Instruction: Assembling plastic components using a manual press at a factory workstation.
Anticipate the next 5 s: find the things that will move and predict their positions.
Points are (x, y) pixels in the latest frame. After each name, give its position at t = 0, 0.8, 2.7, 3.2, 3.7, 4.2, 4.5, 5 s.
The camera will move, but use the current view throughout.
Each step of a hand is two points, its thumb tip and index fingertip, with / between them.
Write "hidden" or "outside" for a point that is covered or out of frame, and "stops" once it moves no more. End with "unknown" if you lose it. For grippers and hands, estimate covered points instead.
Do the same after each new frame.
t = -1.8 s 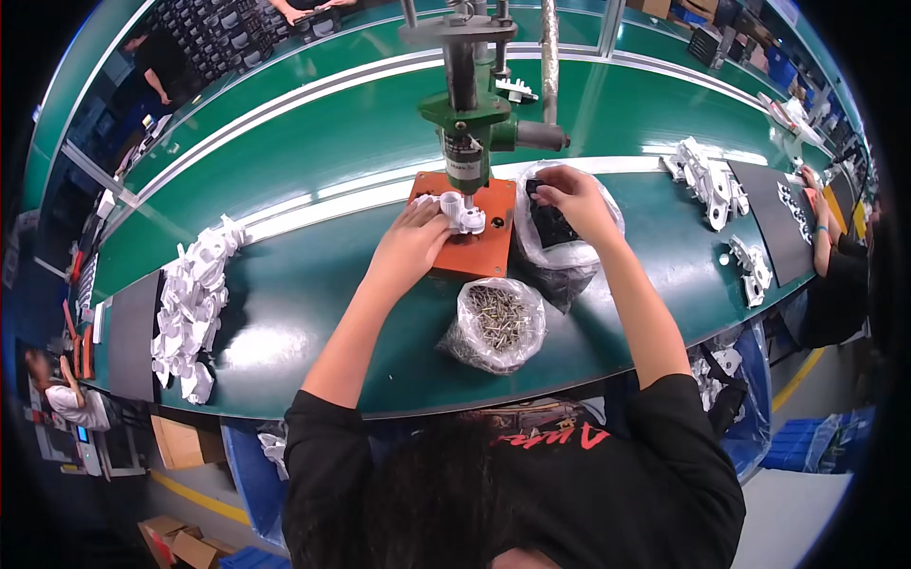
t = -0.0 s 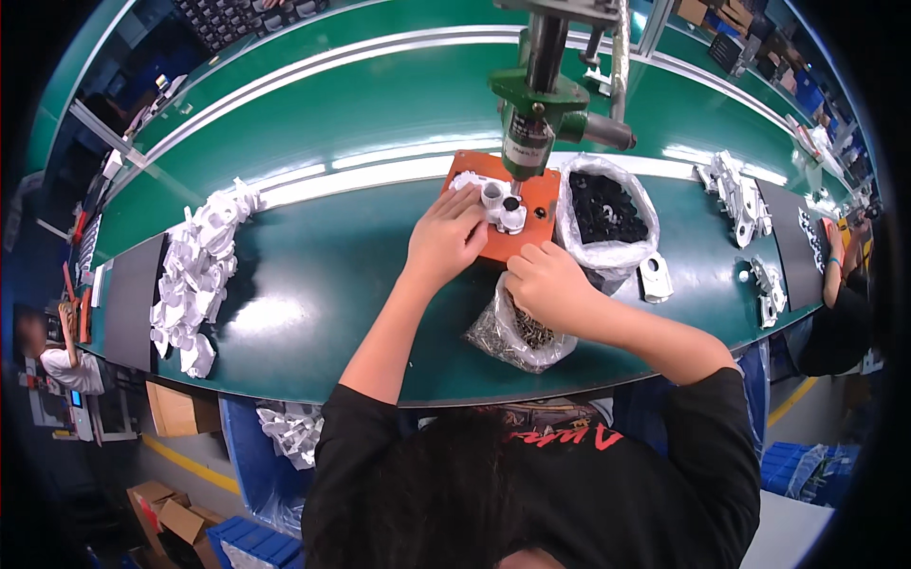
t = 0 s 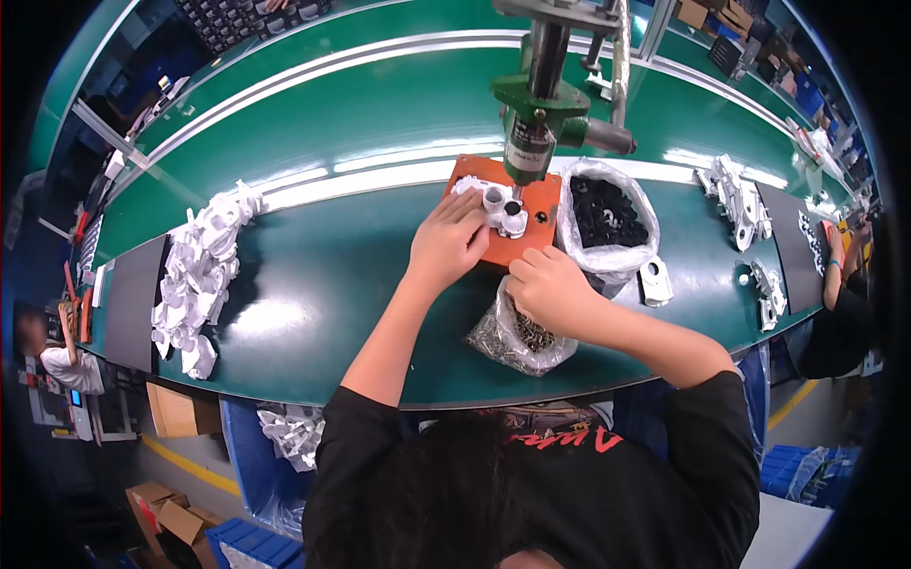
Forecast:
white plastic housing assembly: (494, 206) (493, 206) (504, 204) (511, 198) (422, 181) (424, 108) stops
white plastic housing with tube socket: hidden hidden hidden hidden hidden hidden (199, 277) (439, 273)
white plastic cover plate: hidden hidden hidden hidden hidden (747, 238) (722, 226) (542, 270)
metal press lever with red knob: (622, 68) (622, 68) (686, 96) (672, 85) (618, 68) stops
left hand: (482, 226)/(480, 217) (481, 224)/(479, 216) (486, 224)/(482, 218) (499, 217)/(487, 183) (423, 173)/(408, 171) (289, 201)/(262, 177) (224, 290)/(209, 273) (377, 229)/(432, 224)
right hand: (521, 295)/(523, 291) (521, 295)/(524, 290) outside (718, 20)/(688, 30) (707, 222)/(716, 216) (753, 249)/(762, 244) (723, 217)/(730, 220) (538, 296)/(543, 217)

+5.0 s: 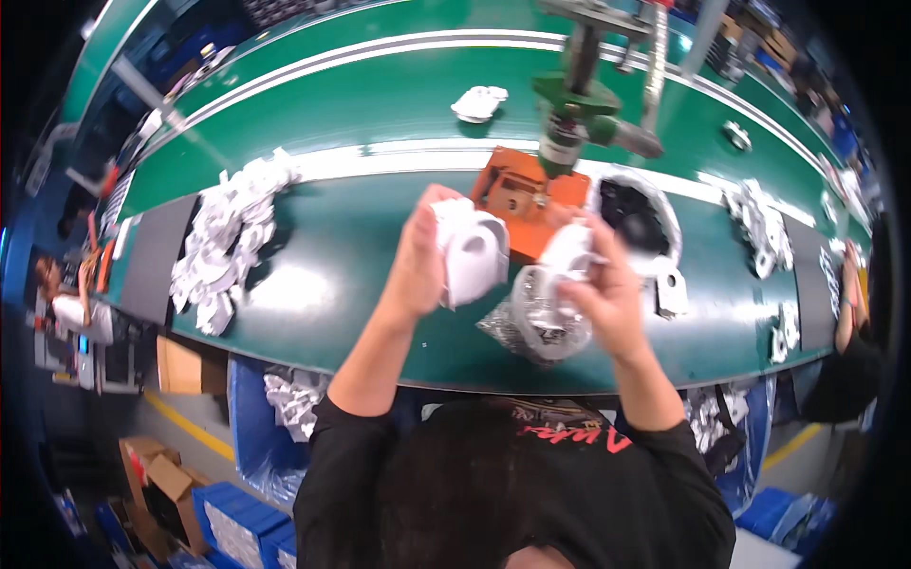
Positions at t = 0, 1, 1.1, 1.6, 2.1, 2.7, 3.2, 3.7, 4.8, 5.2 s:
white plastic housing with tube socket: (467, 250) (558, 237) (546, 236) (527, 202) (524, 194) (526, 198) (527, 198) hidden (528, 197) hidden
small black plastic cap: hidden hidden hidden (612, 197) (581, 205) (544, 203) stops
small metal pin: hidden hidden hidden hidden hidden hidden hidden hidden (570, 236) (555, 203)
left hand: (414, 199)/(465, 205) (562, 273)/(542, 225) (567, 287)/(562, 237) (509, 216)/(514, 198) (518, 214)/(521, 203) (524, 226)/(518, 215) (525, 225)/(516, 213) unknown
right hand: (558, 288)/(572, 212) (572, 278)/(593, 233) (573, 276)/(590, 229) (615, 203)/(617, 196) (588, 203)/(590, 201) (548, 202)/(553, 200) (555, 266)/(557, 257) (555, 305)/(553, 296) (569, 246)/(574, 241) (560, 198)/(562, 199)

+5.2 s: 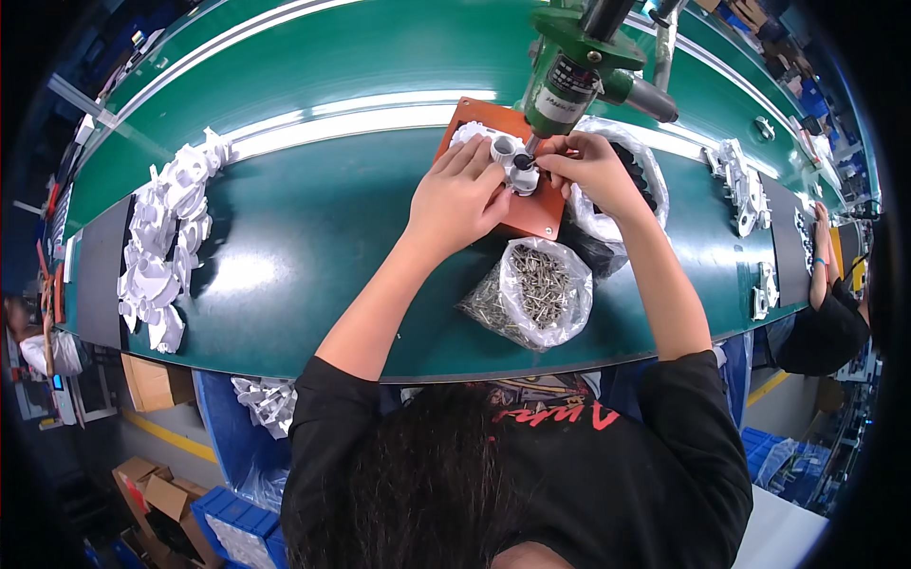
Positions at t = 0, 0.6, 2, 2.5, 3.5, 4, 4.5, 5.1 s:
white plastic housing with tube socket: hidden hidden (502, 154) (501, 153) (506, 155) (519, 155) stops
metal press lever with red knob: (666, 34) (666, 34) (666, 34) (666, 34) (666, 34) (675, 37) (755, 141) (747, 69)
right hand: (540, 156)/(541, 156) (535, 154)/(536, 155) (521, 159)/(534, 157) (522, 156)/(532, 159) (597, 80)/(589, 85) unknown

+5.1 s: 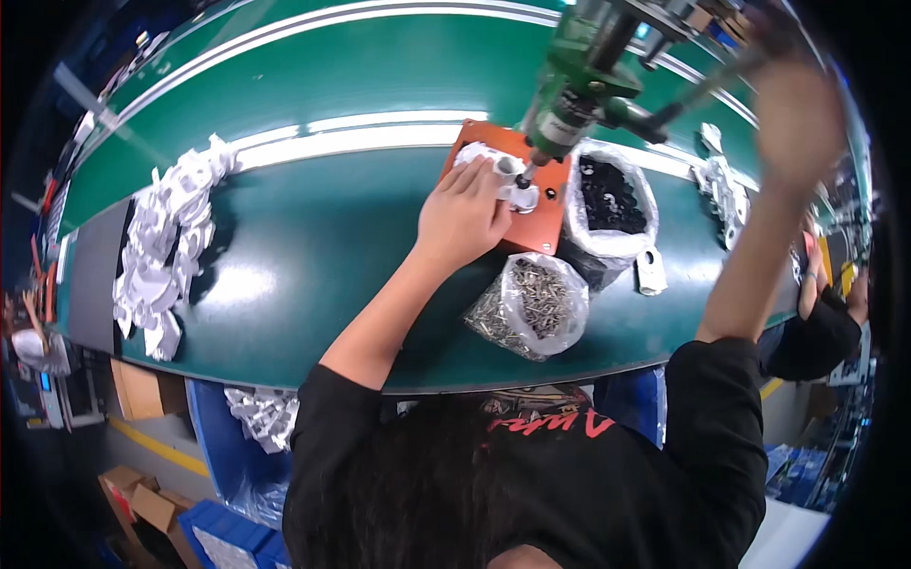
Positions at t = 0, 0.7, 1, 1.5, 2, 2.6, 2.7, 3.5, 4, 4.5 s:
white plastic housing with tube socket: (505, 175) (439, 186) (459, 171) (463, 177) (425, 144) (279, 119) stops
white plastic housing with tube socket: hidden hidden hidden hidden hidden (184, 269) (183, 268) (304, 208) (560, 260) (610, 293)
white plastic cover plate: hidden (716, 221) (720, 228) (706, 234) (704, 256) (688, 257) (692, 261) (584, 322) (623, 310) (630, 291)
metal press lever with red knob: (712, 83) (650, 60) stops
small black plastic cap: (522, 181) (510, 184) (510, 167) hidden hidden hidden hidden hidden hidden hidden
left hand: (493, 202)/(482, 174) (474, 192)/(470, 157) (460, 169)/(443, 143) (482, 216)/(459, 151) (439, 189)/(411, 133) (190, 286)/(171, 267) (186, 287)/(172, 269) (298, 187)/(283, 187) (562, 244)/(551, 230) (610, 290)/(607, 267)
right hand: (756, 80)/(748, 55) (692, 222)/(704, 222) (698, 223)/(711, 222) (702, 250)/(700, 246) (718, 272)/(704, 277) (693, 262)/(677, 253) (691, 259)/(677, 252) (630, 316)/(642, 306) (617, 327)/(627, 273) (623, 317)/(642, 255)

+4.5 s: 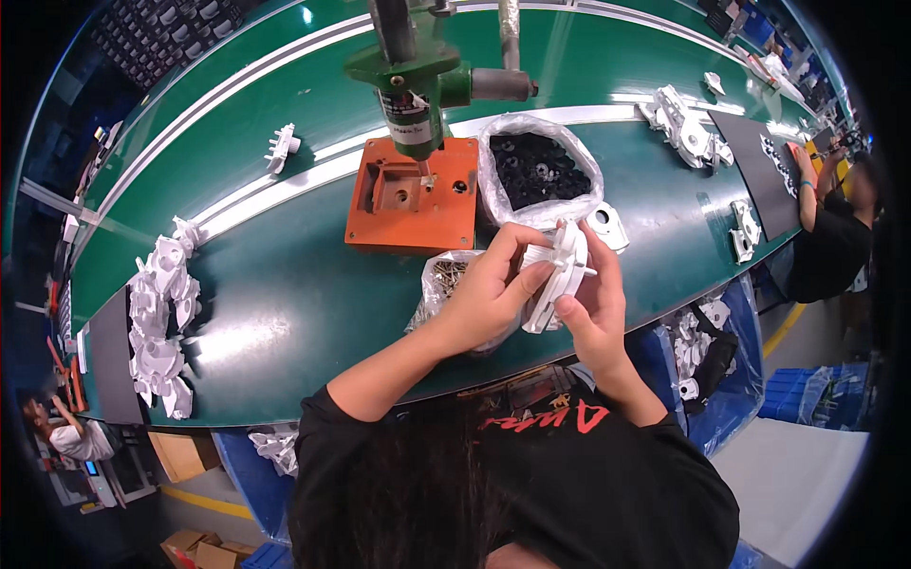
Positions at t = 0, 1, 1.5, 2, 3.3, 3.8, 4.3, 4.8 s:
white plastic housing with tube socket: (545, 273) (435, 203) (412, 179) stops
small black plastic cap: hidden (546, 170) (543, 160) (542, 161) (427, 183) stops
left hand: (544, 269)/(540, 244) (408, 224)/(412, 208) (399, 206)/(392, 194) (394, 207)/(393, 196) (408, 205)/(401, 192) stops
right hand: (558, 298)/(578, 222) (547, 172)/(548, 161) (540, 157)/(546, 152) (535, 160)/(539, 155) (461, 260)/(464, 247) (466, 289)/(463, 280) (465, 285)/(464, 281) (466, 278)/(467, 273)

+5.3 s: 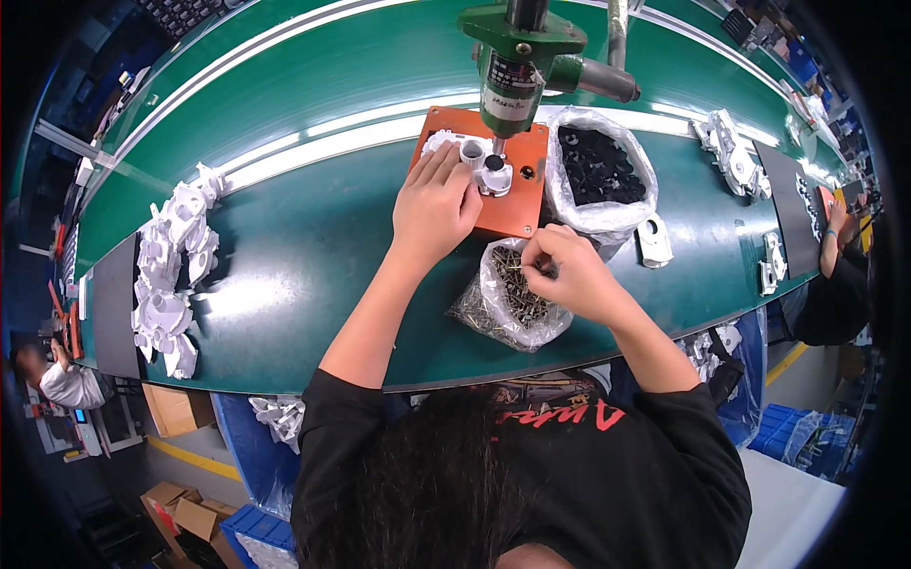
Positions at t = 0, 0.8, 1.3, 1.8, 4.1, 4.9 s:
right hand: (529, 271)/(535, 264) (532, 272)/(516, 269) (538, 267)/(518, 267) (539, 268)/(524, 270) (532, 272)/(536, 275) (540, 265)/(528, 275)

